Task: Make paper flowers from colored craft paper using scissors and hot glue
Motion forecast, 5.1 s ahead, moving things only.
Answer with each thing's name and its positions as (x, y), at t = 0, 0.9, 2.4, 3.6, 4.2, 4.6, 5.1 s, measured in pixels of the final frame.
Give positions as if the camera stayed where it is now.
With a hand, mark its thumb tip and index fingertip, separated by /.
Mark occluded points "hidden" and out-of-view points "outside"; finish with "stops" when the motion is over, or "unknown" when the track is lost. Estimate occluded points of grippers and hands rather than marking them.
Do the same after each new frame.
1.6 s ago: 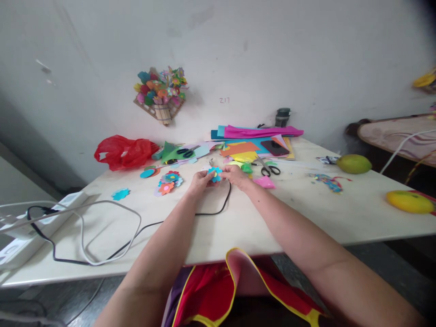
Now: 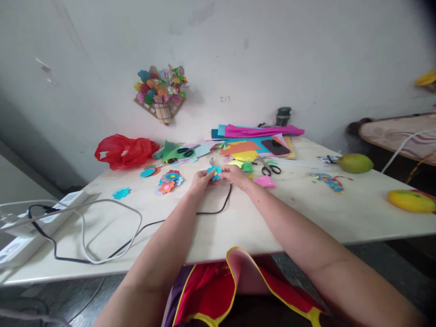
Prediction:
right hand: (220, 175)/(222, 177) (220, 176)/(221, 177) (216, 170)/(220, 175) (218, 170)/(225, 176) (217, 166)/(221, 174) (215, 172)/(221, 175) (216, 171)/(222, 174)

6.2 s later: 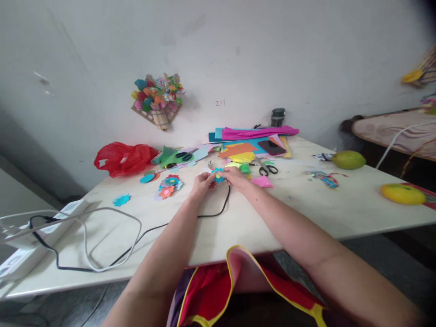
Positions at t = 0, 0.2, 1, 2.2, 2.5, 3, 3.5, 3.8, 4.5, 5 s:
right hand: (216, 173)/(220, 176) (216, 173)/(220, 177) (219, 169)/(220, 170) (216, 174)/(212, 178) (216, 173)/(212, 176) (216, 174)/(212, 176) (216, 173)/(212, 177) (217, 172)/(213, 174) (219, 171)/(215, 173) (217, 173)/(211, 173)

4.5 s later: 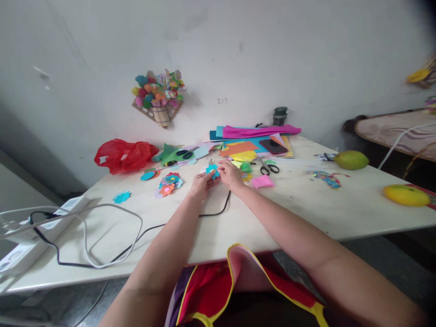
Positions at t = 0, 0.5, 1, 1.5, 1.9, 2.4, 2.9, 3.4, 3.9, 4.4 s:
right hand: (220, 170)/(216, 171) (218, 172)/(212, 171) (218, 171)/(214, 172) (224, 164)/(221, 165) (228, 163)/(227, 164) (220, 166)/(221, 169) stops

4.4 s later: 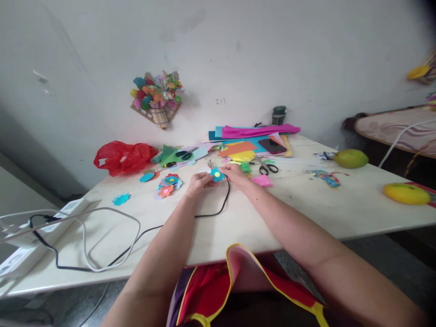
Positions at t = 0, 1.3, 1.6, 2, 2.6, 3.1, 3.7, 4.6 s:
blue paper flower with yellow center: (217, 174) (214, 171) (214, 172) (217, 173) (216, 173) (213, 172) (196, 164) (174, 179)
left hand: (215, 176)/(214, 179) (211, 172)/(210, 176) (212, 173)/(210, 177) (214, 174)/(212, 179) (214, 173)/(211, 178) (210, 172)/(208, 177) (194, 164)/(192, 170) (168, 159)/(171, 161)
right hand: (217, 168)/(221, 173) (221, 165)/(221, 170) (218, 164)/(221, 170) (215, 169)/(221, 175) (219, 169)/(221, 176) (223, 164)/(225, 169) (225, 161)/(230, 167) (222, 165)/(227, 170)

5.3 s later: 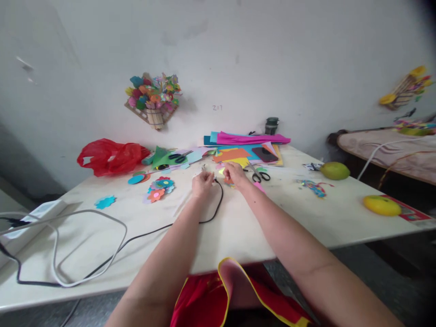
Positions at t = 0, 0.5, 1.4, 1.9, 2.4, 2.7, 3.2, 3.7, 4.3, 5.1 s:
orange paper flower cutout: hidden (230, 180) (230, 180) (230, 180) (229, 179) (229, 176) (227, 168) (220, 171) (217, 172) (212, 172)
left hand: (213, 174)/(213, 179) (223, 188)/(222, 182) (231, 189)/(226, 180) (229, 189)/(225, 181) (228, 186)/(226, 179) (226, 182)/(225, 176) (225, 180)/(224, 183) (220, 172)/(218, 176) (218, 173)/(216, 177) (215, 172)/(213, 173)
right hand: (223, 163)/(225, 171) (228, 164)/(231, 167) (244, 179)/(243, 180) (237, 182)/(232, 181) (237, 179)/(232, 179) (235, 176)/(234, 179) (235, 167)/(233, 171) (228, 171)/(230, 174) (225, 172)/(227, 176) (230, 172)/(232, 177)

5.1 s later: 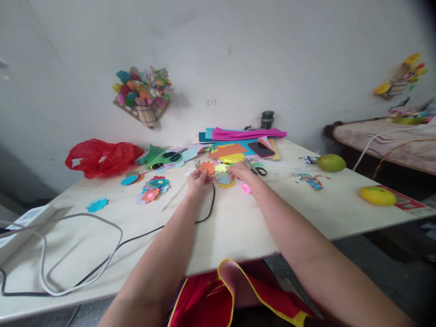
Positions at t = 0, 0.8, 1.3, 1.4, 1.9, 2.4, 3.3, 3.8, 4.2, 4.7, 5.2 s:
orange paper flower cutout: (207, 169) (209, 172) (213, 176) (212, 174) hidden hidden hidden hidden hidden hidden hidden
small pale yellow paper piece: (221, 168) (223, 169) (214, 163) (212, 162) (209, 165) stops
right hand: (226, 168)/(228, 174) (228, 166)/(227, 168) (220, 161)/(221, 165) (217, 166)/(220, 170) (218, 161)/(218, 172) (216, 165)/(218, 168) (219, 167)/(219, 166) (219, 168)/(219, 166) (218, 172)/(219, 171) stops

